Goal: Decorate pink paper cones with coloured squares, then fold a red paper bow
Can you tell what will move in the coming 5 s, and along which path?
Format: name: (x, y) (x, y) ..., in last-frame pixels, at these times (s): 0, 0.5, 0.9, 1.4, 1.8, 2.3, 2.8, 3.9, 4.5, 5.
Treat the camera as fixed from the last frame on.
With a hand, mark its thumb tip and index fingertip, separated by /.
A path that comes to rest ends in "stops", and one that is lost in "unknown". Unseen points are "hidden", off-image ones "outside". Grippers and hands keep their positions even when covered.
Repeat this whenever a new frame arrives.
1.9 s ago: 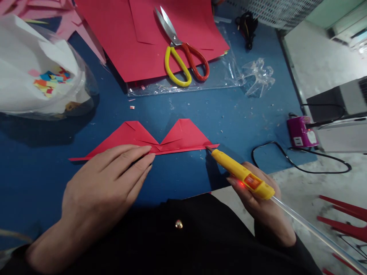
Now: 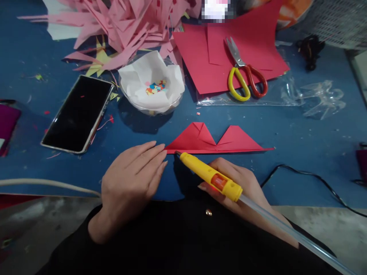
yellow hot glue gun: (213, 178) (206, 177) (206, 177) (206, 177) (206, 178) (214, 177) (253, 175) (332, 86) (348, 94) (348, 94)
right hand: (197, 181)/(210, 181) (191, 179)/(204, 179) (191, 180)/(205, 180) (192, 178)/(206, 181) (193, 179)/(207, 182) (200, 180)/(216, 186) (233, 181)/(229, 181) (333, 98)/(328, 97) (236, 150)/(232, 149) (229, 144)/(225, 149)

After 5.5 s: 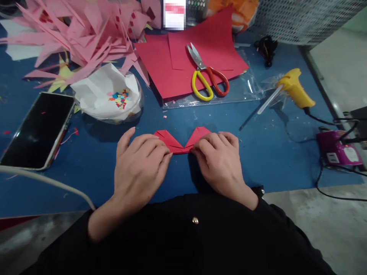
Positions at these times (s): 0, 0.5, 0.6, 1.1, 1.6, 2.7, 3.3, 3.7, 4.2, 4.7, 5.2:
left hand: (169, 151)/(170, 154) (189, 173)/(186, 154) (191, 177)/(186, 153) (190, 176)/(185, 154) (189, 176)/(186, 151) (191, 202)/(176, 158) (177, 198)/(158, 157) (160, 192)/(142, 158) (161, 188)/(145, 160) (155, 185)/(150, 157) (179, 189)/(175, 157)
right hand: (195, 145)/(194, 151) (196, 146)/(196, 149) (203, 149)/(200, 148) (184, 185)/(186, 156) (201, 174)/(213, 148) (209, 172)/(216, 148) (209, 172)/(216, 147) (207, 172)/(216, 148) (214, 168)/(220, 146) stops

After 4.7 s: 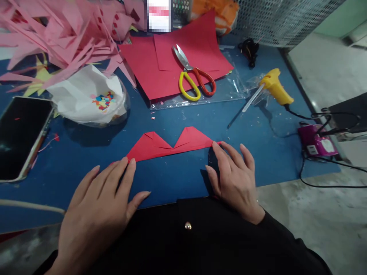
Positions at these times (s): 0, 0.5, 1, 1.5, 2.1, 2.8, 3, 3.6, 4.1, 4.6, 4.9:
left hand: (145, 189)/(138, 160) (169, 191)/(165, 158) (172, 191)/(165, 157) (177, 187)/(169, 155) (173, 186)/(165, 157) (151, 189)/(137, 163) (160, 192)/(148, 158) (175, 195)/(171, 149) (172, 186)/(171, 148) (175, 191)/(172, 148) (174, 191)/(171, 149)
right hand: (206, 165)/(213, 145) (205, 165)/(211, 144) (194, 171)/(194, 148) (172, 181)/(172, 156) (179, 178)/(172, 157) (174, 179)/(172, 158) (176, 178)/(172, 158) (187, 179)/(177, 159) (205, 168)/(207, 144) (202, 169)/(203, 143) (180, 183)/(188, 145)

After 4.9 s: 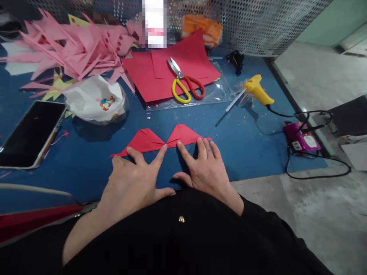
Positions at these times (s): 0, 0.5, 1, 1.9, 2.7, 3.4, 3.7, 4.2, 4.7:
left hand: (166, 184)/(164, 145) (167, 185)/(164, 145) (168, 184)/(164, 144) (169, 186)/(165, 145) (160, 198)/(134, 155) (157, 197)/(135, 155) (155, 195)/(136, 155) (160, 196)/(146, 154) (157, 199)/(144, 155)
right hand: (171, 175)/(179, 141) (174, 168)/(192, 140) (189, 158)/(199, 140) (173, 171)/(177, 146) (197, 158)/(201, 139) (166, 174)/(168, 147) (146, 189)/(146, 157) (159, 183)/(158, 154) (196, 162)/(201, 137)

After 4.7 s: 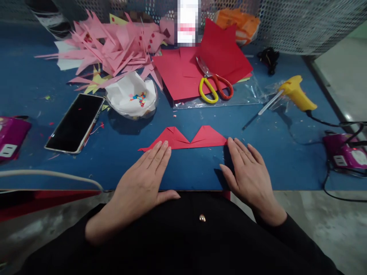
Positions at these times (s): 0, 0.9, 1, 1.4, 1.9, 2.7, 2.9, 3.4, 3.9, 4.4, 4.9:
folded red paper bow piece: (190, 143) (190, 127) stops
left hand: (181, 195)/(169, 150) (193, 118)/(188, 117) (189, 116)/(186, 120) (178, 103)/(182, 121) (182, 109)/(185, 125) (188, 109)/(197, 122) (206, 139)/(211, 135) (208, 171)/(215, 130) (211, 179)/(216, 141) (211, 179)/(216, 145) (190, 122)/(192, 133)
right hand: (220, 164)/(227, 138) (192, 144)/(180, 118) (193, 144)/(180, 119) (191, 149)/(176, 126) (190, 157)/(174, 138) (191, 145)/(183, 120) (202, 132)/(195, 118) (220, 109)/(203, 111) (205, 127)/(201, 127) (200, 131)/(200, 135) (204, 142)/(198, 142)

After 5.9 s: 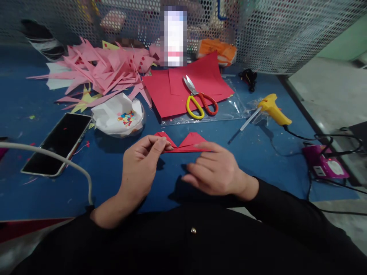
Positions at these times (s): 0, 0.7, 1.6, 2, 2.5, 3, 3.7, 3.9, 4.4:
folded red paper bow piece: (178, 147) (173, 149) (175, 149) (174, 149) (173, 150) (172, 151) (173, 151) (174, 149) (181, 154)
left hand: (167, 140)/(172, 147) (194, 176)/(190, 150) unknown
right hand: (183, 176)/(192, 173) (182, 186)/(189, 150) (202, 178)/(210, 150) (180, 188)/(188, 154) (181, 187)/(188, 154) (182, 185)/(189, 151) (198, 159)/(192, 153) (196, 157)/(193, 156) (215, 170)/(203, 165)

